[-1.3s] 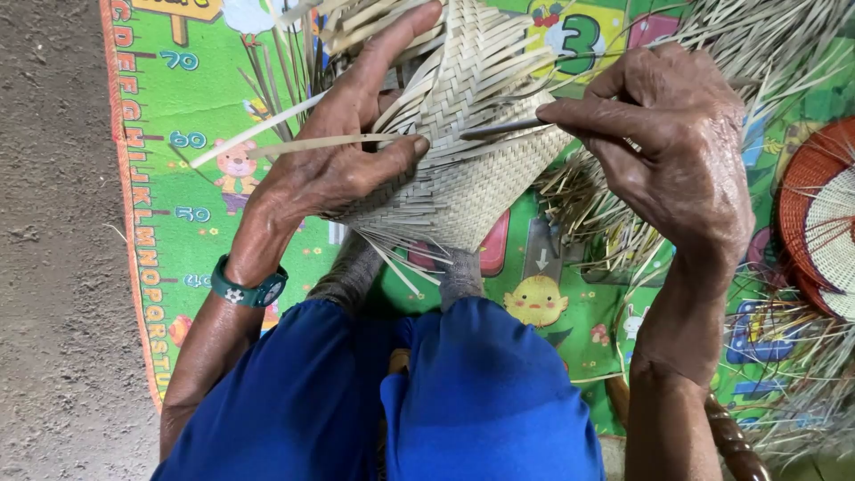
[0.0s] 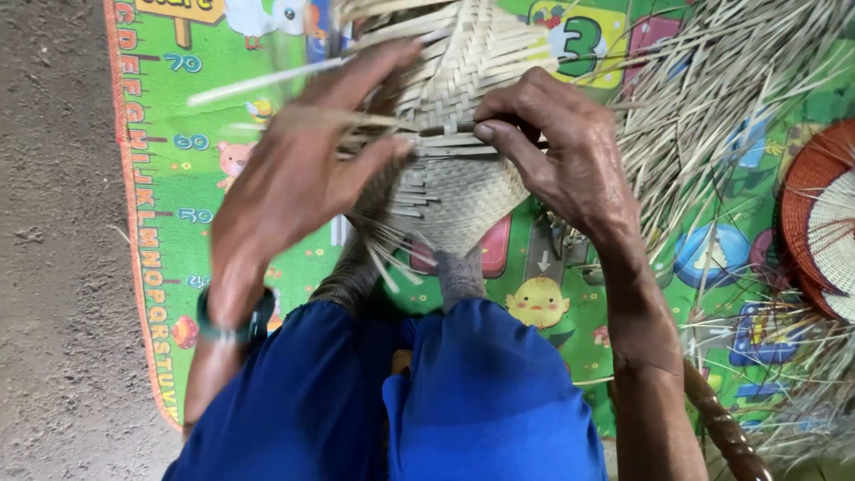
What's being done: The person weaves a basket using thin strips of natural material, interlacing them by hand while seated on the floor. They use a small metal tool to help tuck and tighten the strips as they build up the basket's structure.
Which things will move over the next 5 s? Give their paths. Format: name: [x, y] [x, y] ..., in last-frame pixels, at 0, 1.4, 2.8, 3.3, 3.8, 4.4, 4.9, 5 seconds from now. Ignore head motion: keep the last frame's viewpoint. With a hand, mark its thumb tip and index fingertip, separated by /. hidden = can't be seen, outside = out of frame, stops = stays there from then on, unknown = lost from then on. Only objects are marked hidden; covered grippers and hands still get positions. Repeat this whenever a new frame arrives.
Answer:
partly woven straw basket: [454, 127] [269, 201] [119, 158] [101, 155] [92, 151] [96, 147] [101, 148] [138, 152]
thin metal weaving tool: [488, 127] [296, 152] [115, 123] [87, 121] [77, 115] [123, 116] [107, 104] [129, 87]
left hand: [404, 149]/[413, 46] [184, 190]/[207, 196] [123, 197]/[138, 201] [134, 208]/[138, 202] [126, 201]/[133, 198] [103, 217]/[114, 211] [117, 201]/[124, 195] [133, 184]/[131, 186]
right hand: [481, 124]/[482, 119] [283, 156]/[280, 156] [112, 204]/[81, 189] [96, 206]/[83, 207] [92, 198]/[89, 201] [134, 185]/[138, 193] [107, 182]/[125, 184] [128, 153]/[117, 139]

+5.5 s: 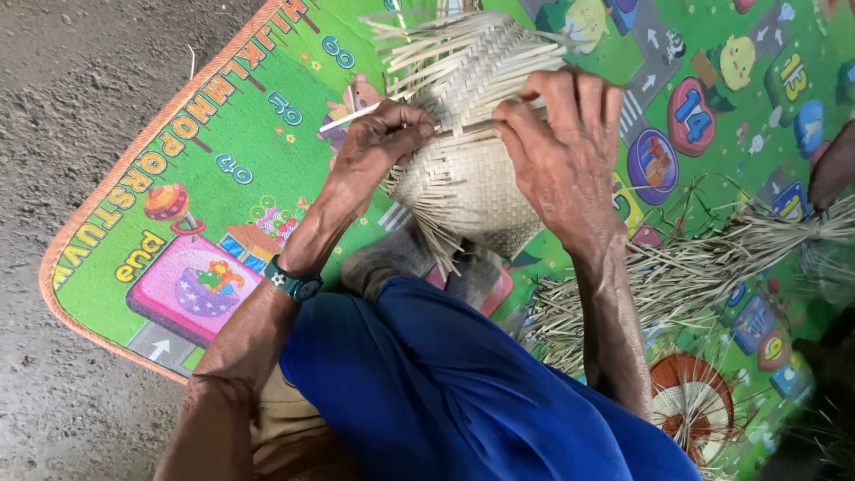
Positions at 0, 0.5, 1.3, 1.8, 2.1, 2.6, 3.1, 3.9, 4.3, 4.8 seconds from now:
partly woven straw basket: [478, 131] [480, 131] [494, 131] stops
thin metal weaving tool: [534, 115] [525, 120] [541, 126] [548, 124] [556, 115] [554, 123] [618, 87] [619, 107] [605, 116] [623, 94]
left hand: [429, 132]/[432, 129] [436, 135]/[435, 138] [454, 132]/[456, 136] [459, 135]/[459, 137] [455, 136]/[451, 141] [450, 137]/[443, 143] [449, 134]/[441, 139] [457, 136]/[455, 135] [448, 135]/[441, 140] [457, 137]/[453, 139]
right hand: [488, 119]/[507, 112] [506, 115]/[518, 107] [505, 126]/[525, 119] [508, 130]/[551, 116] [504, 135]/[567, 115] [507, 138]/[562, 118] [585, 88]/[621, 90] [580, 107]/[594, 120] [591, 115]/[591, 91] [524, 99]/[578, 107]

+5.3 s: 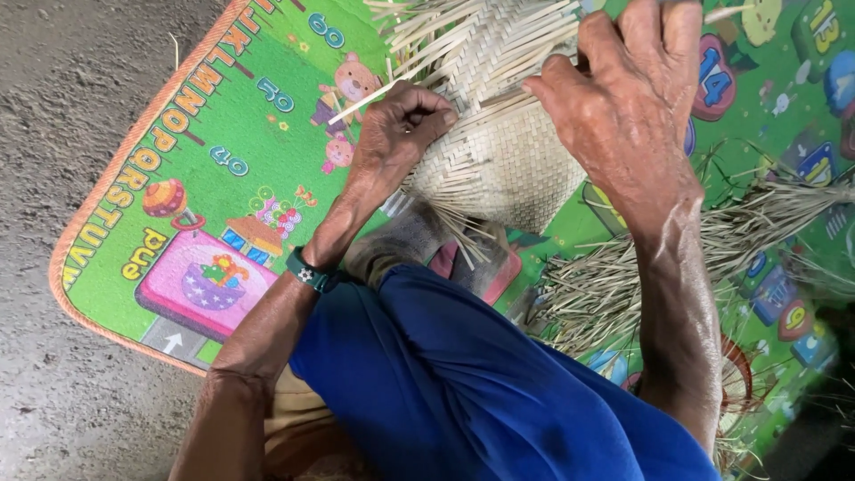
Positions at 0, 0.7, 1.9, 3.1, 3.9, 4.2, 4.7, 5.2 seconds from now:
partly woven straw basket: [494, 102] [501, 106] [509, 89] [514, 75] [494, 104] stops
thin metal weaving tool: [621, 53] [591, 83] [596, 58] [603, 43] [558, 86] [561, 93] [565, 106] [566, 106]
left hand: [453, 116]/[450, 118] [468, 107]/[466, 106] [477, 131]/[471, 123] [478, 128]/[480, 125] [452, 132]/[455, 138] [451, 123]/[450, 133] [444, 127]/[440, 136] [453, 120]/[448, 124]
right hand: [512, 64]/[574, 79] [519, 109]/[539, 90] [483, 119]/[484, 119] [489, 130]/[492, 133] [529, 81]/[541, 77] [531, 87]/[529, 87] [507, 108]/[539, 101] [508, 119]/[543, 97]

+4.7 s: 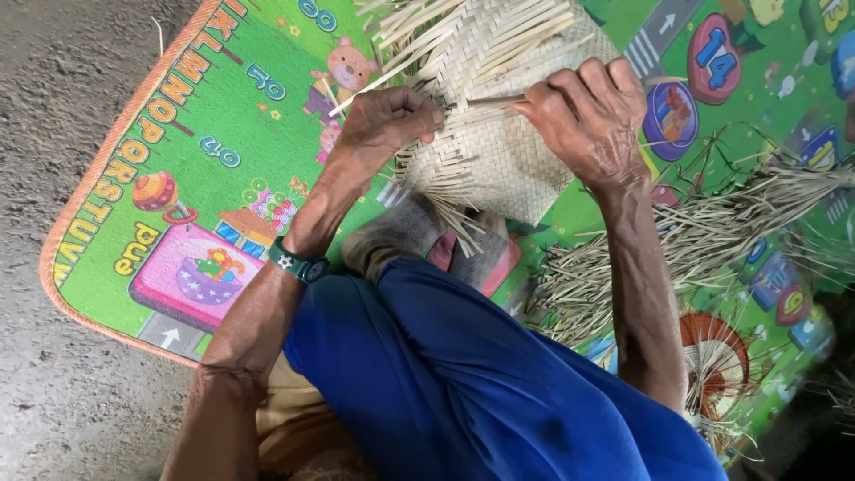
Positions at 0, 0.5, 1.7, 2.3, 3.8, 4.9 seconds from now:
partly woven straw basket: [492, 96] [495, 91] [511, 87] [524, 75] [530, 61] [531, 59]
thin metal weaving tool: [568, 92] [569, 93] [602, 97] [599, 108] [587, 117] [583, 114]
left hand: [441, 115]/[436, 125] [450, 107]/[445, 112] [462, 107]/[460, 112] [468, 85]/[464, 85] [468, 57]/[468, 60] [479, 46]/[469, 49]
right hand: [507, 94]/[540, 87] [508, 106]/[544, 83] [497, 98]/[578, 87] [523, 101]/[585, 111] [517, 104]/[570, 120] [524, 93]/[568, 119]

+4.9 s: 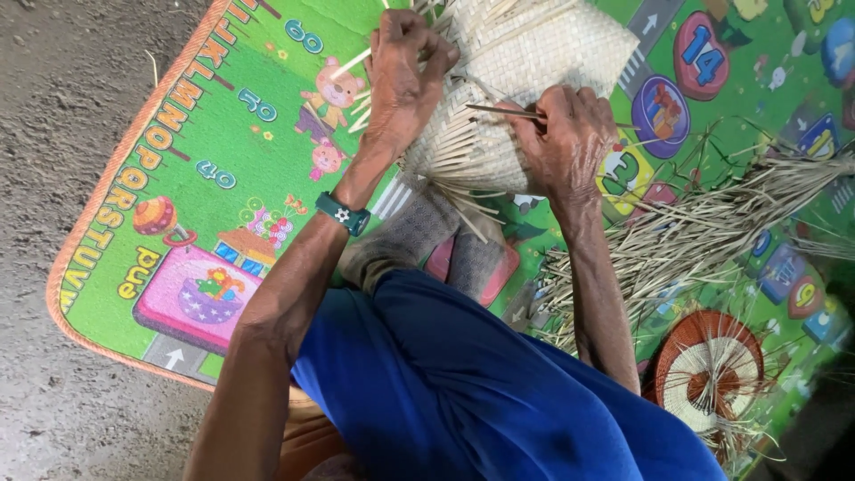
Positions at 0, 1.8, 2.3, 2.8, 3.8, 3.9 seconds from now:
thin metal weaving tool: [554, 118] [606, 143] [515, 205] [505, 211] [494, 199] [494, 198]
left hand: [455, 57]/[445, 61] [491, 86]/[470, 94] [474, 95]/[472, 101] [484, 109]/[483, 119] [489, 115]/[474, 141] [500, 116]/[480, 145]
right hand: [499, 100]/[545, 123] [602, 141]/[589, 139] [511, 164]/[505, 170] [502, 165]/[497, 181] [503, 162]/[491, 167] [504, 159]/[490, 162]

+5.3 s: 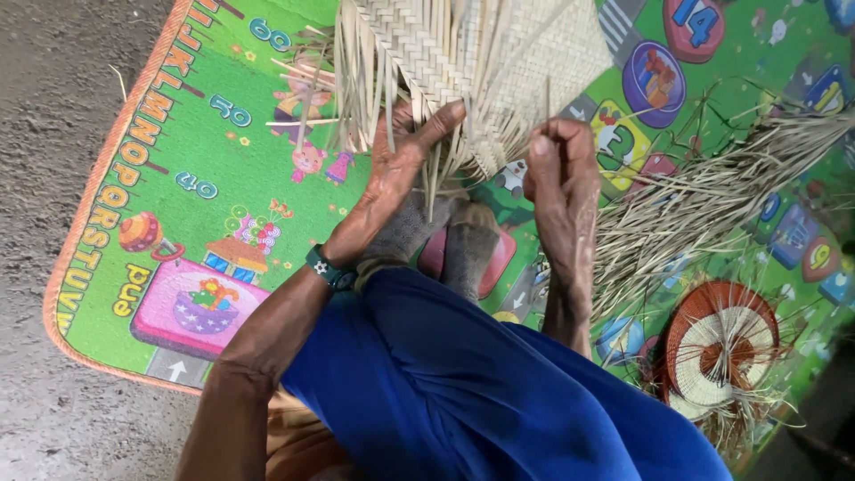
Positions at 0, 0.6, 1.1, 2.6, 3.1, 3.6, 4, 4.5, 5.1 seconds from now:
partly woven straw basket: [478, 60] [481, 64] [486, 68] [471, 77] [462, 86] [464, 78] [475, 69] stops
thin metal weaving tool: [548, 154] [518, 153] [520, 150] [498, 72] outside [534, 63] [521, 117] [512, 93] [475, 165]
left hand: [433, 118]/[453, 111] [468, 123]/[445, 134] [467, 151]/[452, 138] [465, 121]/[414, 138] [467, 143]/[412, 147] [466, 126]/[460, 127] [463, 135]/[455, 90] [457, 130]/[451, 95] [444, 118]/[431, 100]
right hand: [535, 142]/[531, 134] [492, 129]/[486, 126] [493, 130]/[491, 129] [504, 71]/[499, 78] outside outside [496, 105]/[487, 109] [486, 97]/[498, 52] [444, 173]/[442, 171]

